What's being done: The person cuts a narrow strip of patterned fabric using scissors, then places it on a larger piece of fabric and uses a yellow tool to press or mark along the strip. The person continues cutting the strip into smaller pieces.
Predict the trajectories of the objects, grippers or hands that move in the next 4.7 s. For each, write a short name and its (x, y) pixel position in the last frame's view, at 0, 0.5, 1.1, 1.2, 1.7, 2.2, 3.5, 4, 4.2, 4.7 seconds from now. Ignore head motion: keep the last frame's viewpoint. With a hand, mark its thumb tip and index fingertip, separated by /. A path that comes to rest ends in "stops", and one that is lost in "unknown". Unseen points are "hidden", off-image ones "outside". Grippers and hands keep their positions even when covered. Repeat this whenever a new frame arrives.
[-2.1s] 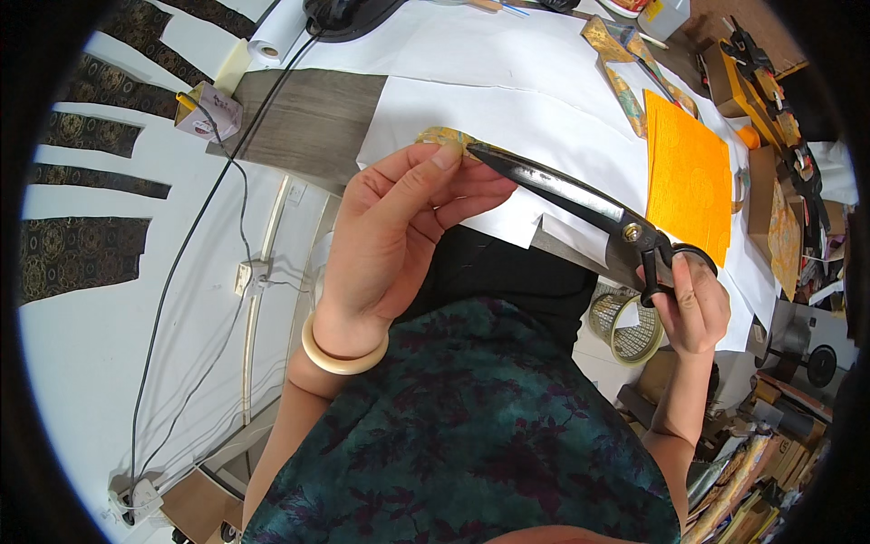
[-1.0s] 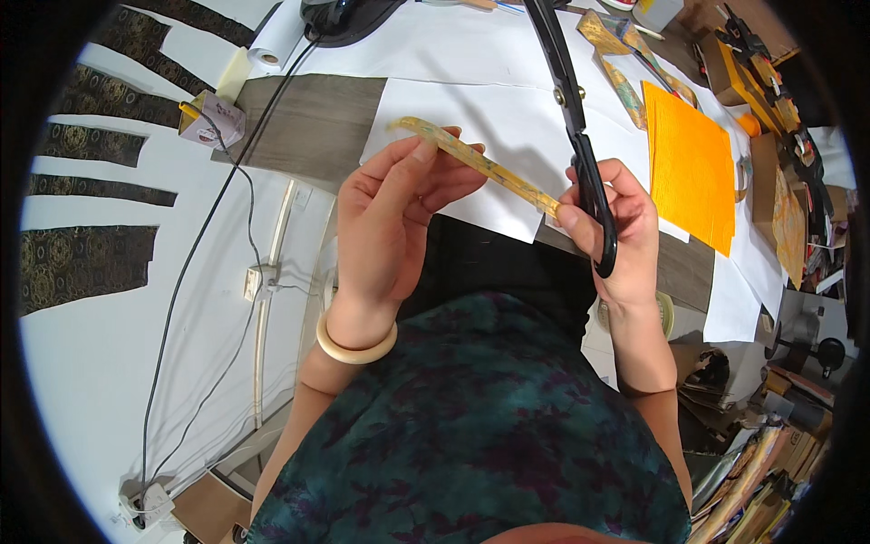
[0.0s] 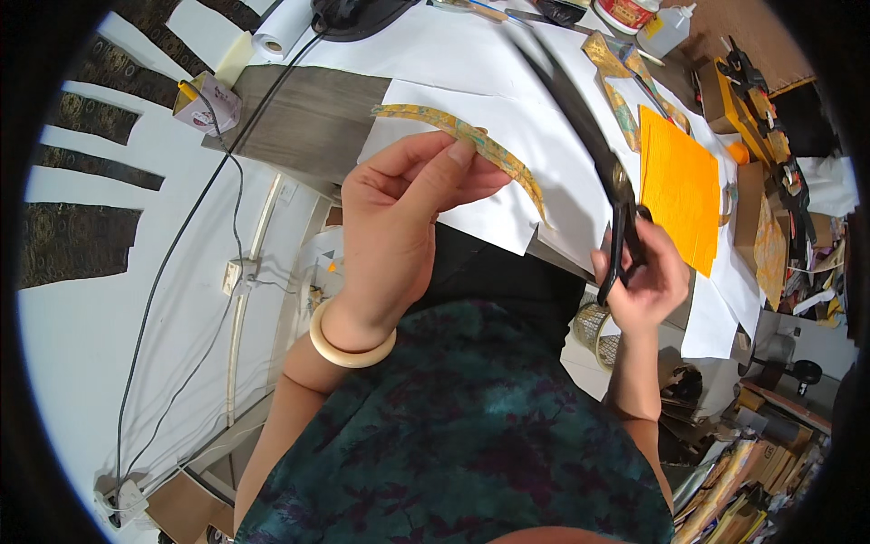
black tailor's scissors: (612, 174) (619, 241) (624, 239) (624, 240) (631, 238) (602, 104) (625, 238) (619, 231) stops
narrow gold patterned fabric strip: (476, 137) (482, 128) (479, 128) (478, 128) (484, 130) (517, 153) (456, 113) stops
right hand: (587, 253)/(624, 219) (611, 294)/(650, 268) (620, 295)/(658, 264) (622, 294)/(658, 264) (625, 282)/(658, 262) (552, 205)/(582, 171) (620, 280)/(651, 261) (613, 279)/(645, 257) (610, 287)/(644, 258) (618, 277)/(650, 253)

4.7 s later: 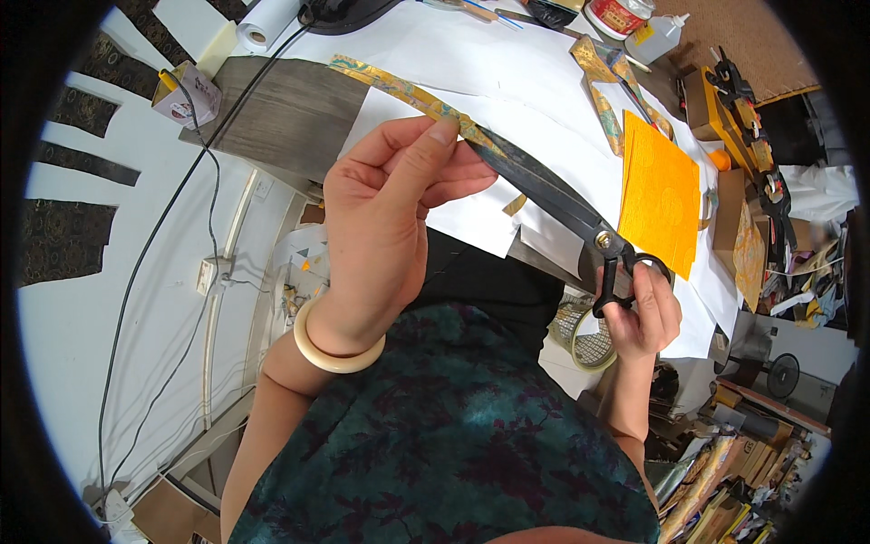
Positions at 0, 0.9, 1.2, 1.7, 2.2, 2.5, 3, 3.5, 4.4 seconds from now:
black tailor's scissors: (600, 235) (634, 190) (599, 139) (607, 107) (605, 100) (613, 121) (613, 227) (599, 234) (591, 230)
narrow gold patterned fabric strip: (454, 117) (467, 125) (472, 136) (505, 154) (510, 149) (526, 181) (501, 139) (498, 130) (491, 132)
left hand: (435, 126)/(453, 124) (441, 130)/(464, 127) (448, 146)/(474, 143) (493, 177)/(515, 169) (491, 171)/(513, 166) (454, 123)/(481, 124) (426, 110)/(456, 106) (416, 106)/(448, 100) (420, 108)/(448, 103)
right hand: (601, 280)/(634, 258) (587, 258)/(625, 229) (556, 234)/(598, 184) (544, 200)/(578, 156) (545, 195)/(578, 170) (556, 228)/(585, 192) (600, 270)/(632, 254) (596, 284)/(625, 262) (586, 283)/(618, 259)

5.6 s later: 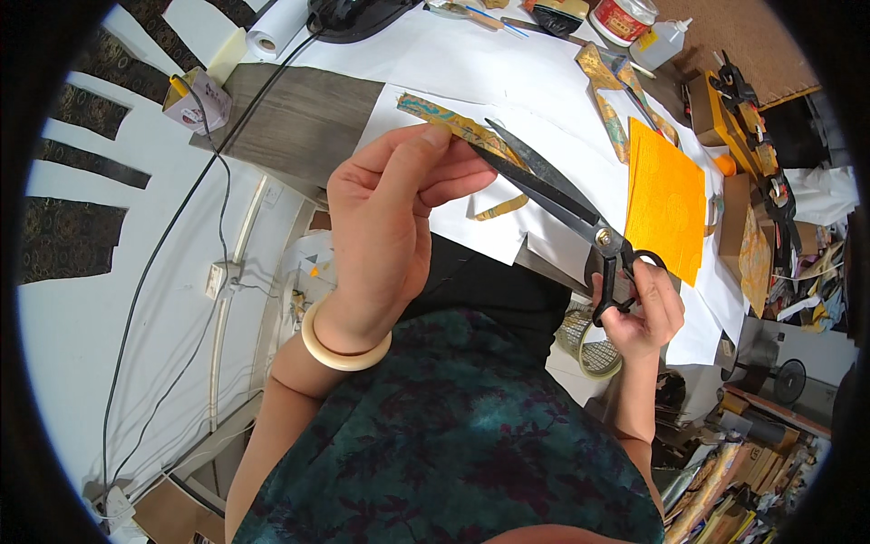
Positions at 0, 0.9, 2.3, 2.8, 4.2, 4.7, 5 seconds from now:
black tailor's scissors: (600, 233) (613, 222) (498, 215) (425, 240) (344, 149) (471, 48) (567, 52)
narrow gold patterned fabric strip: (503, 150) (514, 163) (328, 253) (290, 323) (310, 250) (404, 145) (475, 132)
left hand: (424, 129)/(457, 123) (445, 135)/(474, 134) (320, 190)/(344, 185) (268, 232)/(285, 215) (244, 172)/(269, 164) (367, 176)/(398, 175) (434, 237)/(441, 226)
right hand: (602, 279)/(631, 257) (607, 267)/(637, 247) (525, 293)/(513, 258) (470, 307)/(458, 271) (351, 269)/(366, 225) (405, 146)/(443, 123) (476, 110)/(521, 103)

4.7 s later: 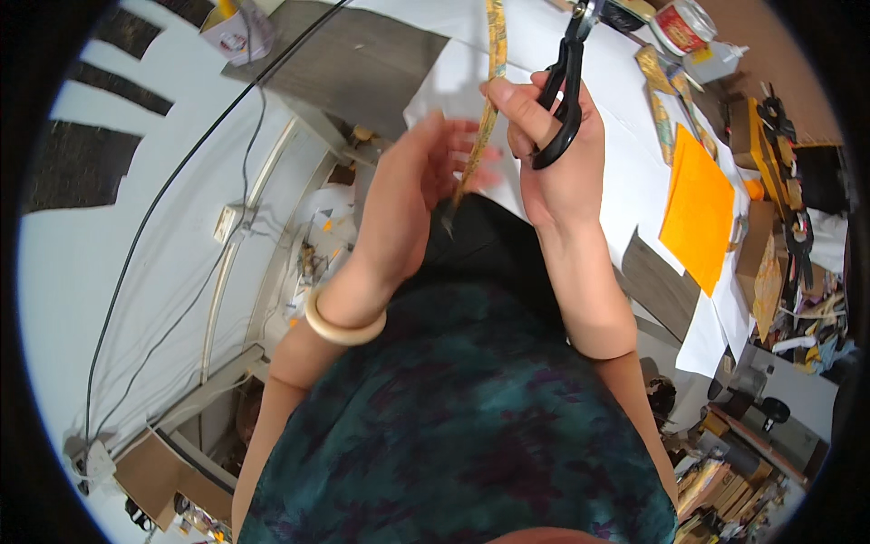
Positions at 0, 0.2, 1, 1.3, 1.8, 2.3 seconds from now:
black tailor's scissors: (582, 19) (664, 50) (679, 128) (655, 138) (613, 211) (629, 183)
narrow gold patterned fabric strip: (492, 95) (566, 99) (512, 128) (460, 104) (440, 88) (438, 90)
left hand: (444, 119)/(473, 126) (507, 195)/(513, 186) (484, 140)/(504, 133) (443, 116)/(463, 115) (439, 108)/(456, 109) (432, 105)/(447, 108)
right hand: (497, 95)/(533, 83) (573, 78)/(610, 83) (600, 120)/(624, 141) (600, 187)/(628, 171) (614, 259)/(643, 233) (618, 235)/(644, 213)

